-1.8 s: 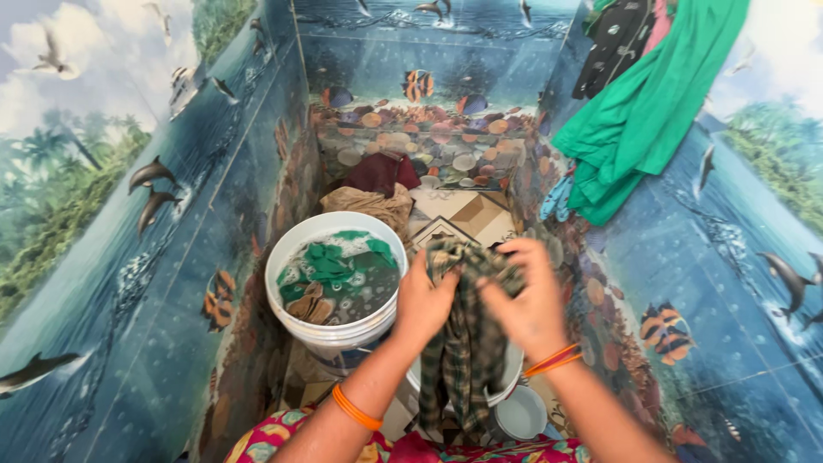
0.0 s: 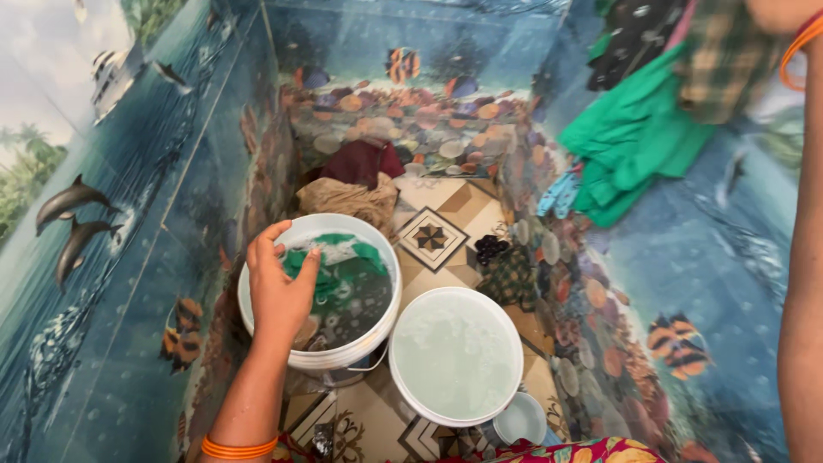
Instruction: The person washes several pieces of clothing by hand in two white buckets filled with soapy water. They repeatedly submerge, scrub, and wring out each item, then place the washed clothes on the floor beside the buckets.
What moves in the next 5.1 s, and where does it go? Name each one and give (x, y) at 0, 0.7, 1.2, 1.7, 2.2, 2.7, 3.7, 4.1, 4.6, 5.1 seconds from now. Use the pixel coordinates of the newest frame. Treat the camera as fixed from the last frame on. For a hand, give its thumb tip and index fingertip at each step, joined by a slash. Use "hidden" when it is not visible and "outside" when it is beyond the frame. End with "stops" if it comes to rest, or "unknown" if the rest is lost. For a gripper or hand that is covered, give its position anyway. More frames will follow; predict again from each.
green garment with gold trim: (337, 261) (337, 261) (357, 259) (348, 288) (361, 267) (352, 300) (352, 317) (359, 309) (346, 278) (358, 264)
left hand: (318, 252)/(287, 222) (292, 250)/(283, 235) (290, 253)/(283, 241) (290, 255)/(282, 242) (302, 263)/(296, 250) (306, 269)/(299, 254) (341, 280)/(332, 262) (331, 289)/(324, 269) (360, 331)/(313, 271) (312, 258)/(311, 255)

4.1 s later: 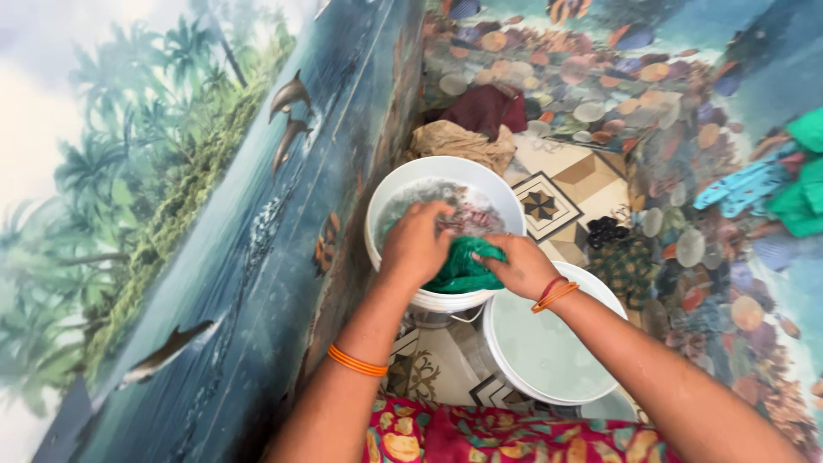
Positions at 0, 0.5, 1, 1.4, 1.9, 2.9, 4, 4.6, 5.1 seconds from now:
green garment with gold trim: (465, 264) (478, 236) (498, 224) (582, 297) (581, 348) (535, 348) (544, 323) (549, 335) (545, 322)
left hand: (448, 237)/(445, 215) (452, 285)/(420, 214) (432, 201)/(428, 198) (560, 279)/(550, 238) (540, 322)/(535, 278) (518, 223)/(509, 206) (506, 298)/(495, 254) (511, 289)/(504, 249) (522, 293)/(521, 251)
right hand: (476, 259)/(474, 252) (487, 192)/(477, 187) (526, 235)/(534, 196) (563, 295)/(567, 223) (588, 349)/(587, 314) (501, 363)/(504, 339) (521, 329)/(521, 319) (563, 304)/(571, 288) (525, 353)/(533, 307)

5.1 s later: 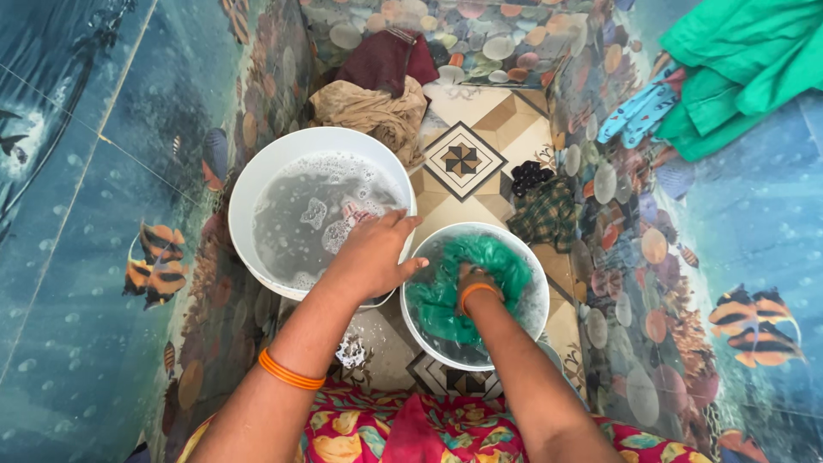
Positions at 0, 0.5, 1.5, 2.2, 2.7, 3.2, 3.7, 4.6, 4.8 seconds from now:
green garment with gold trim: (471, 283) (460, 293) (476, 296) (465, 292) (490, 285) (510, 294) (457, 309) (460, 301) (472, 306)
left hand: (422, 266)/(417, 217) (422, 266)/(419, 220) (425, 274)/(420, 221) (431, 270)/(429, 228) (472, 270)/(477, 213) (526, 235)/(526, 198) (462, 237)/(465, 207) (448, 246)/(447, 222) (473, 262)/(470, 234)
right hand: (462, 315)/(467, 264) (454, 311)/(469, 288) (501, 290)/(512, 263) (472, 288)/(483, 273) (536, 232)/(539, 220) (548, 241)/(539, 189) (470, 292)/(471, 256) (471, 292)/(470, 268) (485, 275)/(486, 259)

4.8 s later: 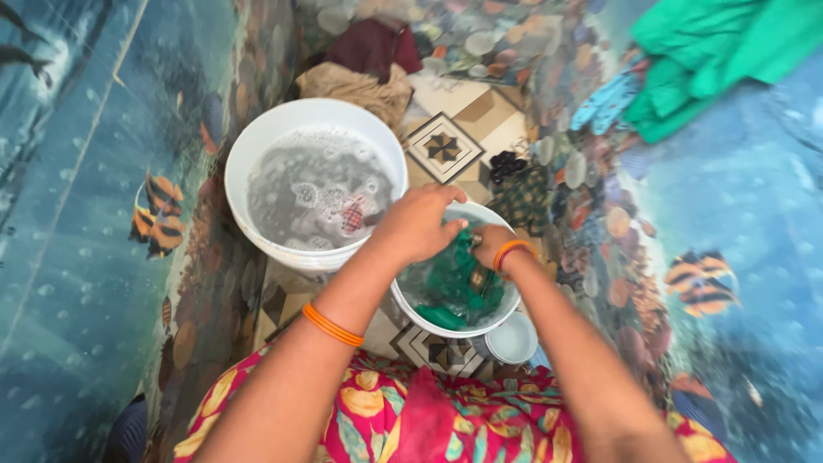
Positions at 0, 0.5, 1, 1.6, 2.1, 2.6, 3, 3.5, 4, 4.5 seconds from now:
green garment with gold trim: (457, 280) (500, 256) (519, 234) (501, 256) (535, 205) (517, 191) (472, 224) (494, 228) (495, 265) (467, 267)
left hand: (463, 227)/(461, 202) (480, 306)/(459, 212) (479, 248)/(472, 220) (510, 269)/(530, 169) (519, 293)/(508, 208) (468, 206)/(468, 186) (441, 179)/(454, 171) (489, 204)/(479, 195) (497, 226)/(505, 174) (496, 251)/(496, 217)
right hand: (469, 251)/(470, 237) (557, 214)/(557, 204) (641, 191)/(635, 188) (513, 256)/(542, 166) (566, 201)/(590, 143) (567, 197)/(569, 177) (521, 224)/(494, 183) (483, 238)/(461, 231) (504, 256)/(445, 270) (449, 270)/(442, 264)

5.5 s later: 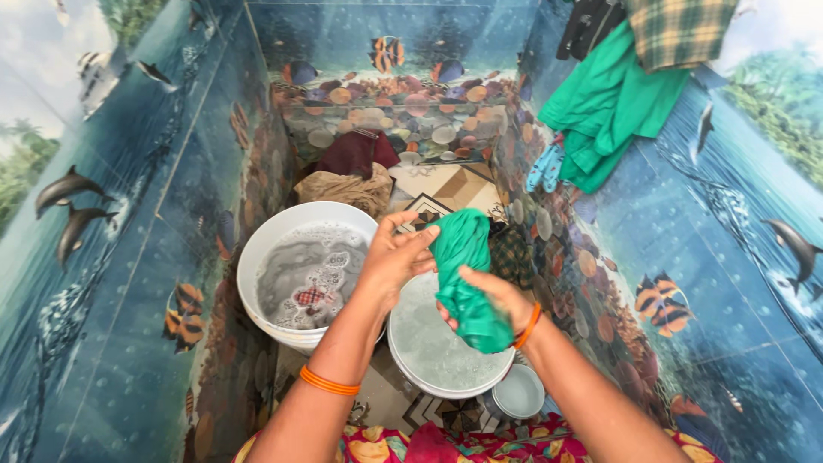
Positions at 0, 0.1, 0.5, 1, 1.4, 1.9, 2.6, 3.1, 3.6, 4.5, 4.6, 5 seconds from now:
green garment with gold trim: (468, 277) (472, 283) (454, 326) (451, 322) (437, 306) (468, 287) (463, 318) (445, 288) (444, 296) (450, 325) (455, 337) (459, 356)
left hand: (433, 233)/(416, 218) (436, 237)/(422, 206) (453, 280)/(449, 268) (467, 289)/(461, 282) (444, 268)/(418, 250) (441, 241)/(439, 211) (481, 290)/(476, 243) (457, 259)/(428, 222) (431, 232)/(418, 227) (468, 260)/(468, 274) (474, 272)/(466, 287) (486, 299)/(474, 302)
right hand: (462, 272)/(437, 283) (477, 269)/(434, 287) (459, 310)/(418, 331) (428, 328)/(443, 308) (428, 333)/(456, 283) (465, 278)/(444, 307) (441, 332)/(436, 326) (427, 304)/(459, 269) (430, 305)/(435, 283) (444, 309)/(424, 328) (439, 315)/(431, 332) (437, 339)/(438, 335)

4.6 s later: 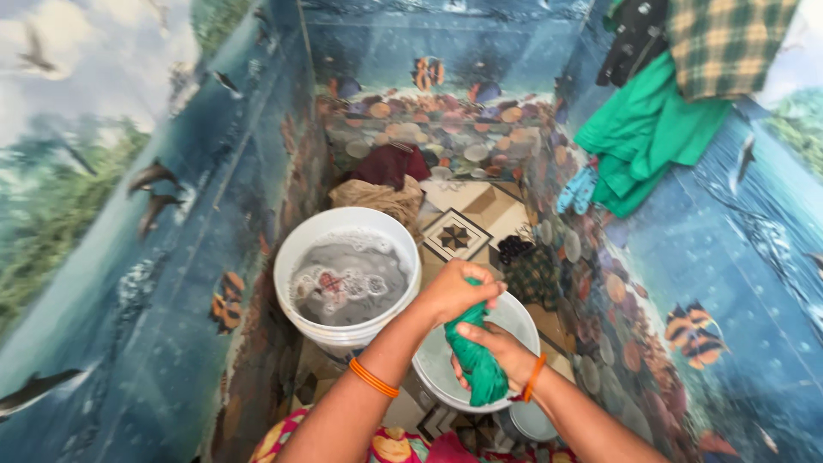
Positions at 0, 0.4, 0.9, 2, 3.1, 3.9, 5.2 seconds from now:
green garment with gold trim: (476, 347) (477, 369) (454, 312) (491, 303) (484, 281) (460, 320) (445, 311)
left hand: (500, 285)/(491, 299) (509, 314)/(497, 316) (447, 248)/(440, 257) (507, 310)/(505, 280) (456, 223)/(471, 235) (489, 284)/(487, 277) (443, 263)/(421, 259)
right hand: (462, 323)/(452, 341) (456, 349)/(457, 347) (438, 334)/(465, 299) (460, 343)/(465, 333) (472, 307)/(461, 296) (444, 356)/(433, 336) (426, 335)/(457, 298)

